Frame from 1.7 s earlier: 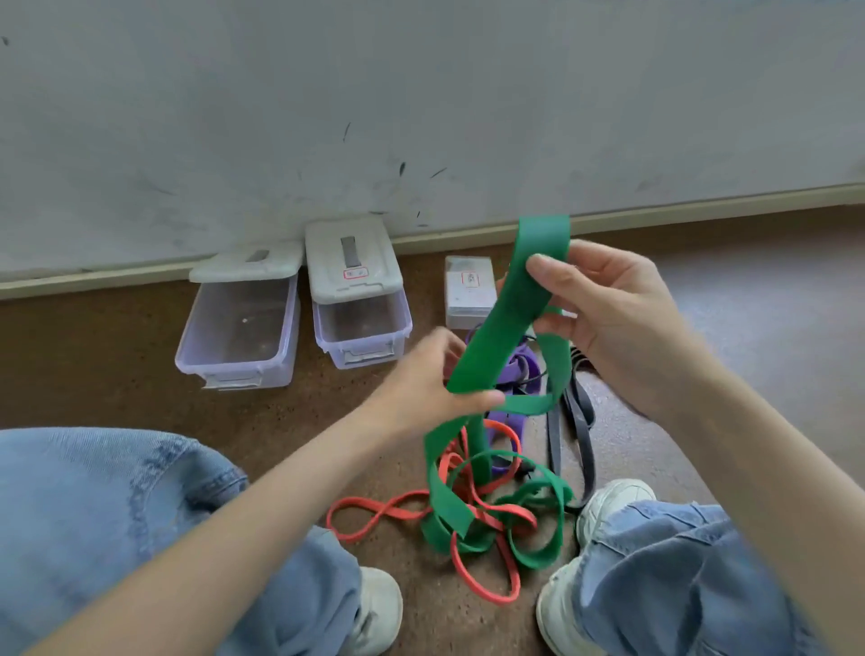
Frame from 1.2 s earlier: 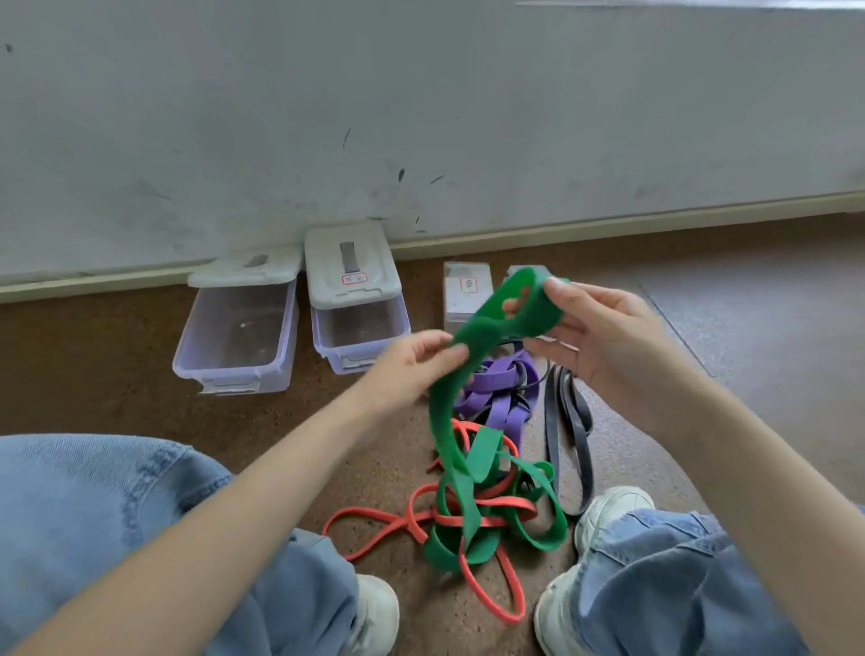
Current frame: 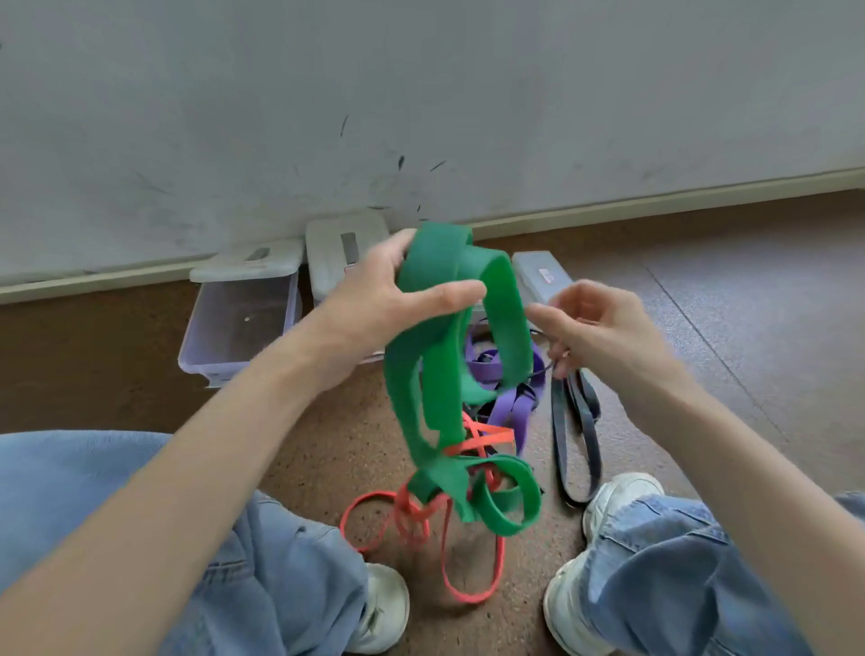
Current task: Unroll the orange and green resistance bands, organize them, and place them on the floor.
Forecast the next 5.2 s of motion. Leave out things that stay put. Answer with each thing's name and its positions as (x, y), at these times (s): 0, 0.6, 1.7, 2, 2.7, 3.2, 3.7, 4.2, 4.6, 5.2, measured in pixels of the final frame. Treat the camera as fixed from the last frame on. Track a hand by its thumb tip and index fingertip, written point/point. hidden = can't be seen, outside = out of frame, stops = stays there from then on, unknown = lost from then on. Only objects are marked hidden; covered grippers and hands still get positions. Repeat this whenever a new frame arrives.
green resistance band: (453, 372) (449, 466) (447, 409) (471, 412) (464, 401) (477, 407) (499, 403) (504, 439) (477, 526) (477, 526)
orange resistance band: (432, 511) (424, 512) (388, 472) (385, 478) (381, 476) (383, 444) (403, 459) (387, 424) (408, 371) (436, 344)
left hand: (489, 300)/(473, 261) (454, 429)/(461, 408) (484, 325)/(488, 335) (484, 400)/(478, 372) (473, 354)/(475, 333) (458, 334)/(455, 300) (463, 437)/(483, 392) (444, 330)/(438, 348) (483, 267)/(483, 302) (411, 184)/(458, 177)
right hand: (518, 307)/(534, 313) (477, 404)/(468, 369) (478, 400)/(453, 329) (472, 357)/(484, 317) (493, 345)/(476, 328) (502, 397)/(522, 306) (522, 315)/(525, 298) (522, 358)/(517, 289) (440, 418)/(444, 339) (432, 436)/(434, 427)

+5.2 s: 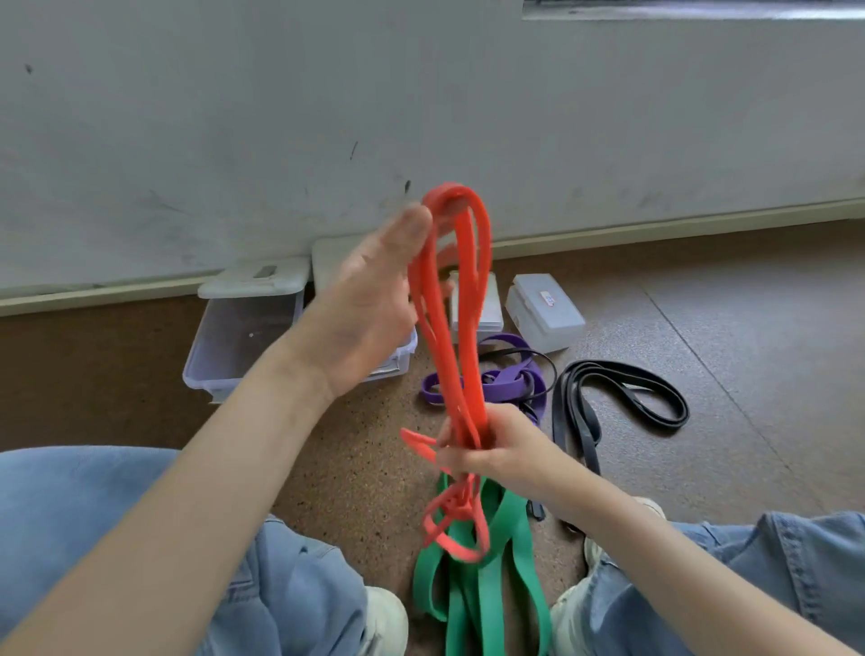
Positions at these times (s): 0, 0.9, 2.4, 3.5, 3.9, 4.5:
green resistance band: (480, 575) (480, 575) (479, 557) (417, 499) (343, 468) (296, 467)
orange resistance band: (456, 372) (436, 409) (206, 505) stops
left hand: (428, 218)/(470, 211) (446, 412)/(441, 393) (446, 548)/(412, 526) (367, 448)/(372, 436) (348, 381)/(365, 347) (313, 289)/(302, 299)
right hand: (438, 457)/(439, 448) (433, 324)/(428, 309) (475, 471)/(459, 428) (427, 451)/(428, 411) (357, 426)/(342, 378) (259, 447)/(266, 412)

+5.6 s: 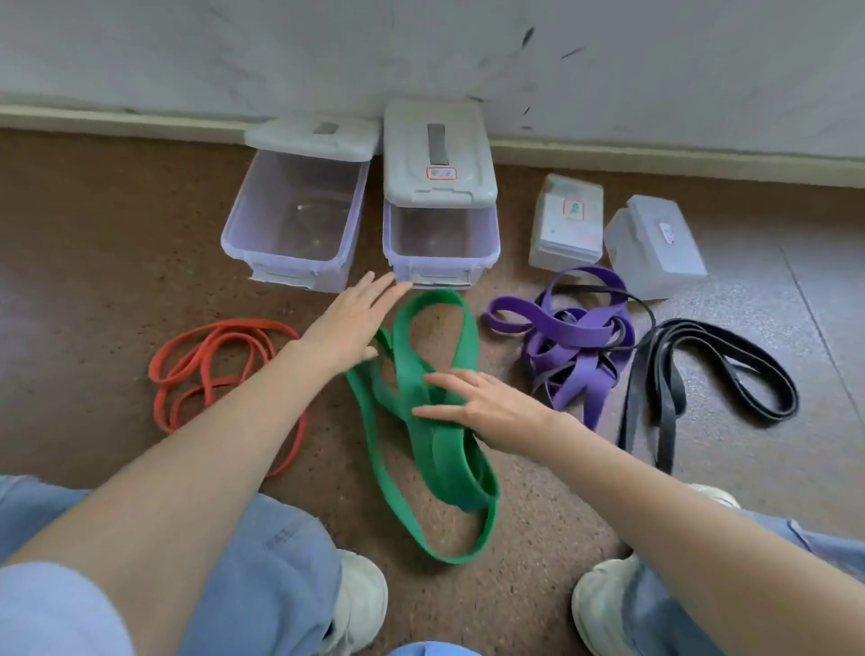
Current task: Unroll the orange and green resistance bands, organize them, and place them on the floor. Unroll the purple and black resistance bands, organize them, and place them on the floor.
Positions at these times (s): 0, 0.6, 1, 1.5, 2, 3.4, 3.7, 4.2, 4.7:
green resistance band: (432, 426) (434, 429) (371, 423) (395, 435) (394, 460) stops
purple resistance band: (568, 341) (568, 341) (568, 341) (572, 339) (570, 400) (599, 377) (553, 374) (603, 403) (571, 365)
thin knotted black resistance band: (588, 349) (588, 349) (588, 349) (593, 382) (698, 459) hidden hidden hidden hidden
left hand: (373, 349)/(401, 278) (417, 393)/(383, 370) (367, 390)/(350, 361) (444, 392)/(439, 363) (534, 391)/(528, 342) (584, 433)/(581, 404) (587, 212)/(604, 236) (764, 240)/(744, 184) (699, 287)/(668, 259)
right hand: (473, 412)/(410, 399) (418, 441)/(442, 384) (370, 442)/(401, 400) (540, 355)/(556, 319) (541, 370)/(561, 359) (863, 235)/outside (723, 359)/(731, 259) (651, 326)/(694, 271) (720, 309)/(684, 260)

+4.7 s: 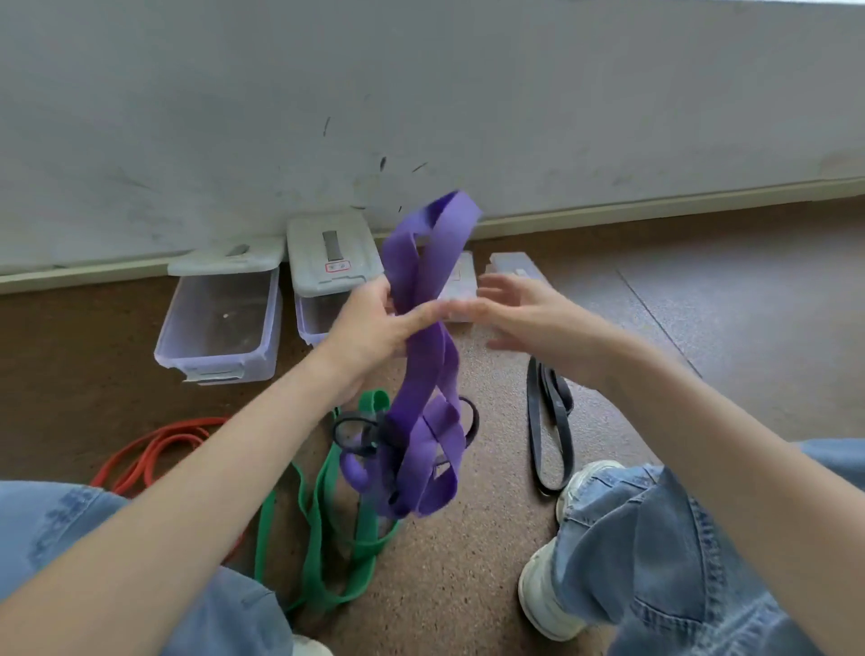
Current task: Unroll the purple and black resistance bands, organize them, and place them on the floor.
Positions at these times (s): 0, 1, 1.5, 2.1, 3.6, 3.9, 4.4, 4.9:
purple resistance band: (419, 372) (431, 368) (446, 331) (428, 374) (435, 330) (448, 329) (430, 354) (502, 372)
thin knotted black resistance band: (399, 436) (403, 389) (453, 365) (442, 360) (454, 280) (477, 301) (440, 332) (488, 346)
left hand: (447, 302)/(437, 291) (417, 249)/(421, 253) (437, 241)/(447, 240) (437, 228)/(442, 218) (430, 236)/(433, 261) (429, 250)/(438, 281) (460, 271)/(453, 286) (429, 321)/(413, 295)
right hand: (446, 311)/(455, 290) (458, 335)/(448, 321) (485, 347)/(477, 297) (458, 307)/(463, 306) (478, 304)/(486, 275) (509, 312)/(480, 266) (461, 335)/(475, 231) (513, 271)/(523, 264)

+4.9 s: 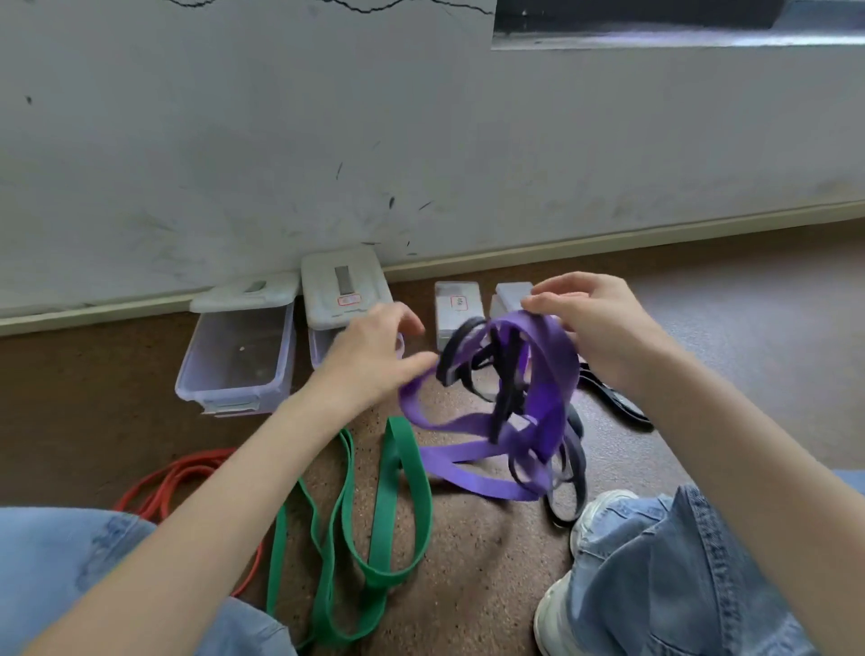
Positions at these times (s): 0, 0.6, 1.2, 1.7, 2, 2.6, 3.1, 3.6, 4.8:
purple resistance band: (507, 403) (475, 404) (458, 390) (494, 423) (480, 421) (465, 445) (450, 407) (430, 399) (445, 405)
thin knotted black resistance band: (493, 379) (471, 384) (448, 403) (503, 519) (482, 509) (462, 506) (429, 454) (447, 400) (460, 439)
left hand: (437, 355)/(421, 330) (514, 371)/(492, 337) (468, 295)/(460, 319) (486, 411)/(472, 347) (492, 407)/(498, 386) (480, 369)/(473, 330) (427, 370)/(429, 367) (444, 282)/(451, 287) (486, 300)/(477, 312)
right hand: (514, 307)/(523, 300) (481, 310)/(481, 280) (474, 340)/(478, 321) (510, 273)/(501, 292) (488, 315)/(500, 329) (467, 367)/(468, 345) (513, 371)/(531, 341) (462, 361)/(465, 351) (457, 389)/(447, 336)

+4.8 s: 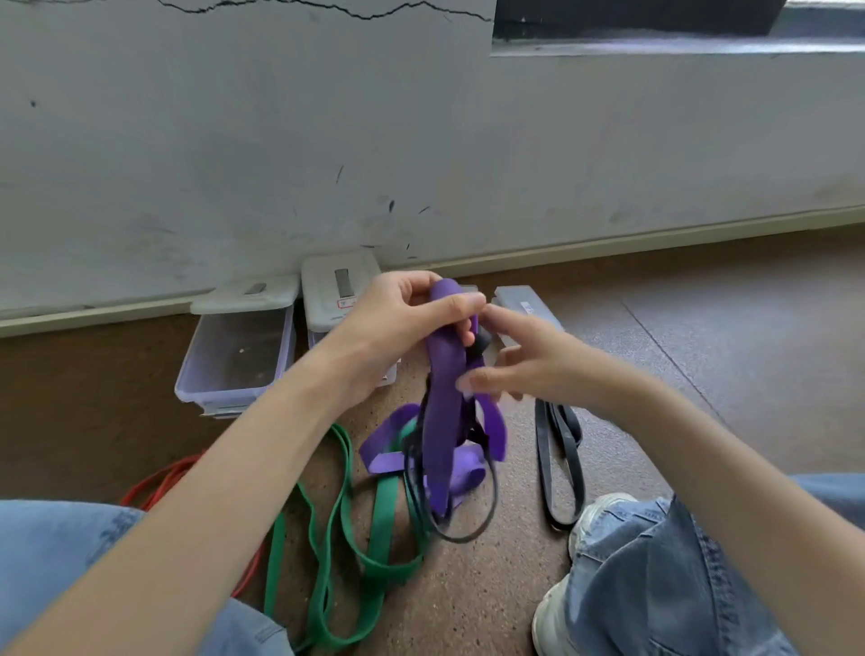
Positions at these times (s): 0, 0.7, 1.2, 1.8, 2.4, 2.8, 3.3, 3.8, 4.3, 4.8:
purple resistance band: (442, 406) (457, 392) (473, 377) (448, 442) (456, 465) (474, 426) (464, 391) (445, 386) (496, 399) (438, 430)
thin knotted black resistance band: (457, 440) (444, 453) (453, 499) (419, 503) (425, 517) (437, 504) (393, 450) (383, 501) (421, 517) (407, 487)
left hand: (483, 301)/(474, 313) (446, 265)/(443, 254) (466, 411)/(469, 411) (466, 369)/(469, 349) (446, 358)/(460, 334) (498, 449)/(500, 402) (444, 283)/(454, 292) (392, 244)/(403, 253) (467, 360)/(463, 350) (494, 365)/(472, 362)
right hand: (454, 389)/(445, 337) (498, 382)/(493, 304) (501, 267)/(500, 267) (472, 308)/(475, 307) (451, 415)/(437, 350) (482, 309)/(488, 289) (482, 341)/(481, 288) (434, 345)/(426, 356) (545, 240)/(495, 300) (461, 421)/(434, 324)

